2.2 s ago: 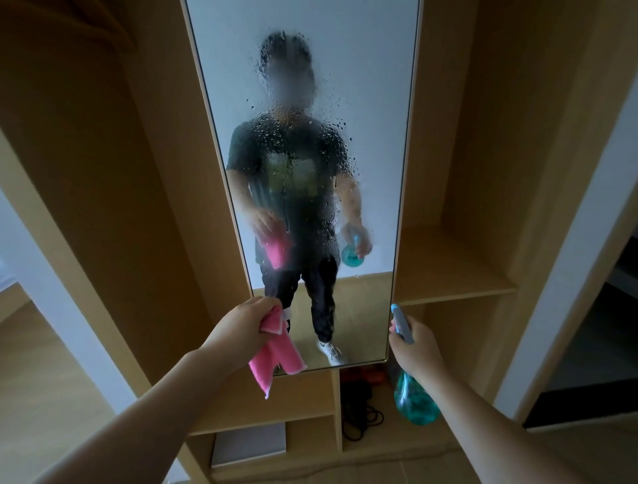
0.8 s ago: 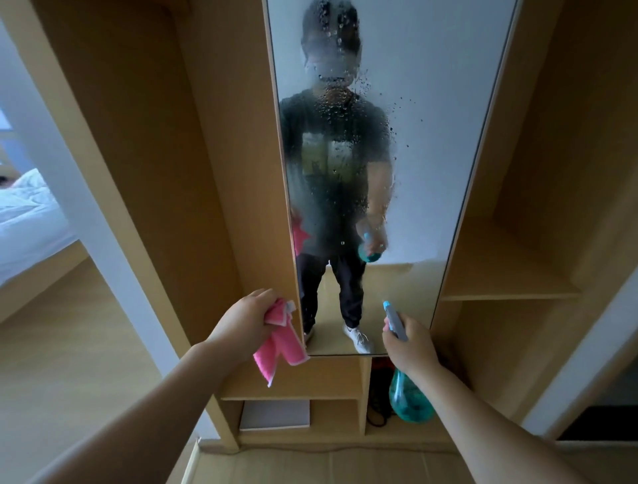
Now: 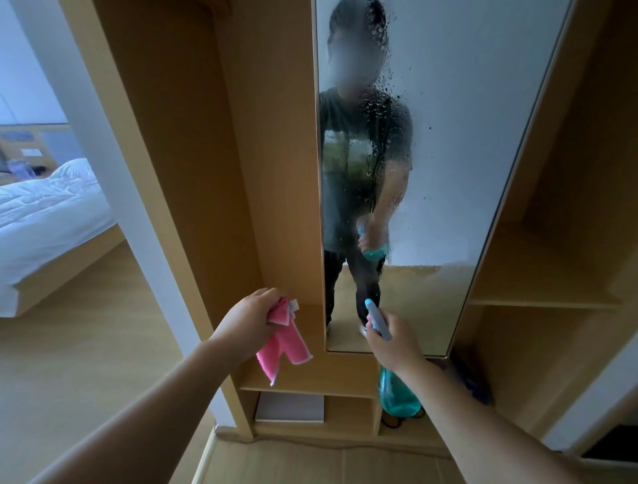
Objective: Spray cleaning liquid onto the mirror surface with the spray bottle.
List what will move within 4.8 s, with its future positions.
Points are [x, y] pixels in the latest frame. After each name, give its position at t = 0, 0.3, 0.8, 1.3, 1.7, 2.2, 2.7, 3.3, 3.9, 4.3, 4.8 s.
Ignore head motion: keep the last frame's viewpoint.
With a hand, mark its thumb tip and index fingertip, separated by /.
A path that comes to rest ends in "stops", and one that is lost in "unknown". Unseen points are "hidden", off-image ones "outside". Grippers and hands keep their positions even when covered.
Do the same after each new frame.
teal spray bottle: [396, 379] [401, 391] [398, 423] [401, 442] [414, 444] [447, 454] [470, 457] [491, 419] [506, 383] [525, 343] [559, 298]
pink cloth: [282, 339] [291, 342] [300, 368] [303, 375] [316, 374] [354, 372] [380, 376] [434, 368] [479, 337] [497, 306] [543, 291]
left hand: [278, 315]/[291, 304] [286, 319]/[300, 307] [294, 346]/[308, 330] [299, 356]/[307, 342] [311, 354]/[322, 344] [350, 353]/[365, 347] [373, 356]/[389, 349] [438, 347]/[463, 326] [487, 319]/[510, 306] [503, 285]/[528, 267] [540, 275]/[561, 255]
right hand: [369, 327]/[370, 334] [373, 334]/[373, 341] [371, 366]/[369, 367] [373, 381]/[371, 386] [391, 382]/[390, 387] [430, 388]/[428, 386] [460, 388]/[457, 385] [494, 371]/[491, 366] [513, 336]/[518, 338] [539, 304]/[543, 301] [599, 263]/[603, 261]

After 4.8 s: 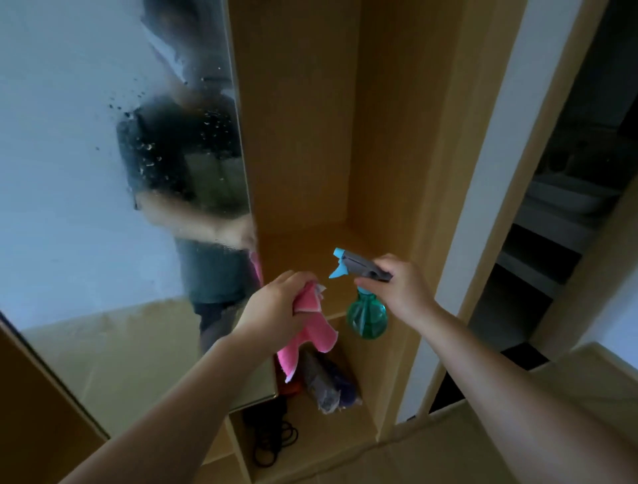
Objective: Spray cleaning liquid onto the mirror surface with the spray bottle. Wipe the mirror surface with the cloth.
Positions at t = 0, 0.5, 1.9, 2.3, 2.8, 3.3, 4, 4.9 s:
teal spray bottle: [366, 300] [361, 279] [362, 266] stops
pink cloth: [307, 327] [345, 299] [356, 263] [358, 237] [256, 256] [118, 277] [165, 159] outside
left hand: [304, 309]/[319, 282] [343, 292]/[343, 266] [352, 252]/[351, 226] [367, 204]/[342, 181] [156, 177]/[180, 192] outside [24, 140]/[70, 130] outside
right hand: [355, 281]/[360, 278] [370, 253]/[365, 240] [366, 223]/[359, 218] [353, 215]/[345, 218] [254, 182]/[232, 188] [191, 195]/[111, 181] [232, 120]/[201, 65] outside

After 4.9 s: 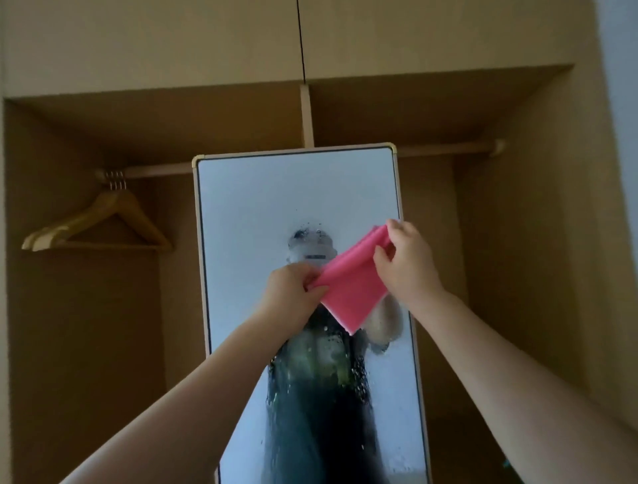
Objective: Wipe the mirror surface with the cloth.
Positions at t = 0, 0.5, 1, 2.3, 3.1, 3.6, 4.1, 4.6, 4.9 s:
pink cloth: [354, 279] [363, 241] [364, 233] [367, 203] [370, 263] [364, 248] [346, 202] [341, 214] [338, 236]
left hand: [322, 286]/[328, 280] [261, 243]/[268, 236] [211, 246]/[211, 229] [212, 242]/[206, 223] stops
right hand: [377, 242]/[388, 213] [353, 213]/[357, 182] [350, 216]/[354, 196] [346, 187]/[355, 163] [347, 257]/[354, 226] [340, 238]/[347, 208] [321, 191]/[327, 161] [316, 205]/[322, 176] [313, 230]/[320, 200]

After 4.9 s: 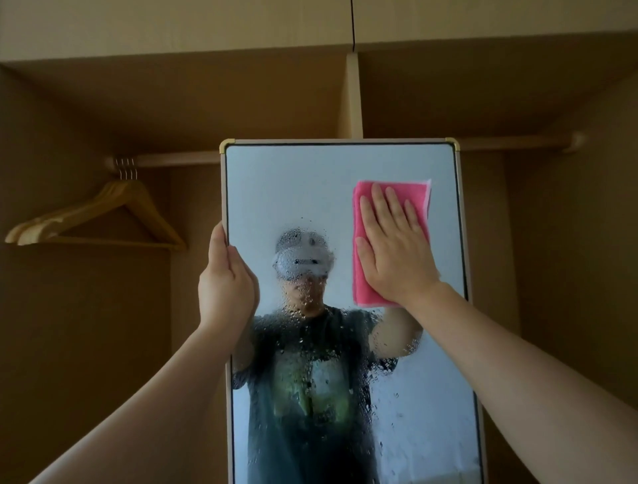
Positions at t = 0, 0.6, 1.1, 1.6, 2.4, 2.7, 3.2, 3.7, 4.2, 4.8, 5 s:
pink cloth: [391, 242] [379, 316] [360, 253] [348, 199] [336, 259] [336, 291] [331, 329] [324, 283] [311, 195] [288, 270] [285, 302]
left hand: [229, 248]/[220, 223] [230, 251]/[223, 224] [233, 260]/[227, 230] [232, 265]/[222, 233] [231, 300]/[231, 263] [230, 303]/[228, 266] [230, 305]/[227, 267] [229, 307]/[223, 268] stops
right hand: [359, 233]/[368, 197] [349, 310]/[351, 269] [332, 245]/[332, 205] [319, 192]/[320, 154] [305, 256]/[309, 215] [302, 287]/[310, 250] [301, 327]/[300, 283] [298, 281]/[296, 241] [276, 186]/[279, 150] [257, 268]/[253, 228] [257, 302]/[252, 257]

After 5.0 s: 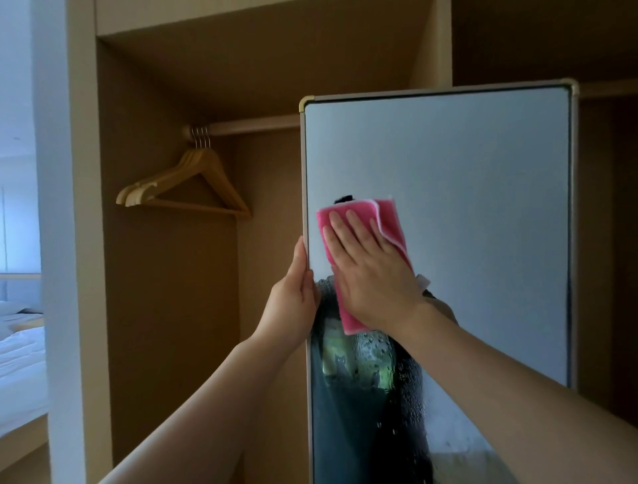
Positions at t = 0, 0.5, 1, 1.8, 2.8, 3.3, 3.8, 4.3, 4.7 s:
pink cloth: [363, 264] [364, 296] [362, 200] [344, 175] [348, 303] [348, 302] [349, 300] [349, 326] [348, 375]
left hand: [307, 271]/[302, 233] [308, 268]/[300, 232] [306, 272]/[299, 234] [306, 276]/[303, 233] [305, 313]/[328, 298] [304, 416]/[319, 379] [304, 468]/[322, 427] outside/[318, 424] outside/[324, 430]
right hand: [335, 263]/[329, 219] [337, 298]/[332, 253] [334, 197]/[330, 158] [310, 173]/[313, 133] [312, 304]/[316, 259] [315, 303]/[314, 261] [310, 299]/[316, 255] [311, 325]/[319, 282] [314, 372]/[320, 330]

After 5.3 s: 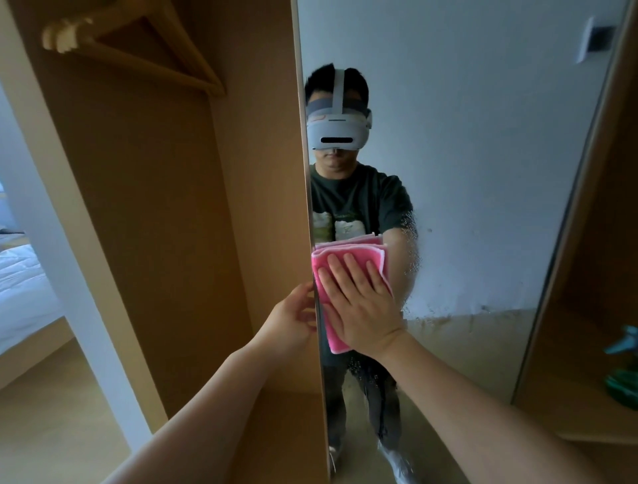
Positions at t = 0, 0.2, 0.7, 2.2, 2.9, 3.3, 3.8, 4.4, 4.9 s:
pink cloth: [352, 291] [354, 286] [396, 211] [427, 306] [467, 202] [489, 198] [504, 268] [509, 295] [537, 211]
left hand: [317, 327]/[327, 285] [316, 322]/[327, 288] [312, 296]/[329, 288] [314, 294]/[329, 289] [310, 294]/[323, 289] stops
right hand: [322, 297]/[322, 258] [330, 292]/[325, 254] [365, 209]/[366, 164] [397, 310]/[401, 270] [429, 205]/[438, 155] [447, 195]/[466, 143] [468, 266]/[490, 224] [474, 292]/[499, 249] [493, 205]/[524, 155]

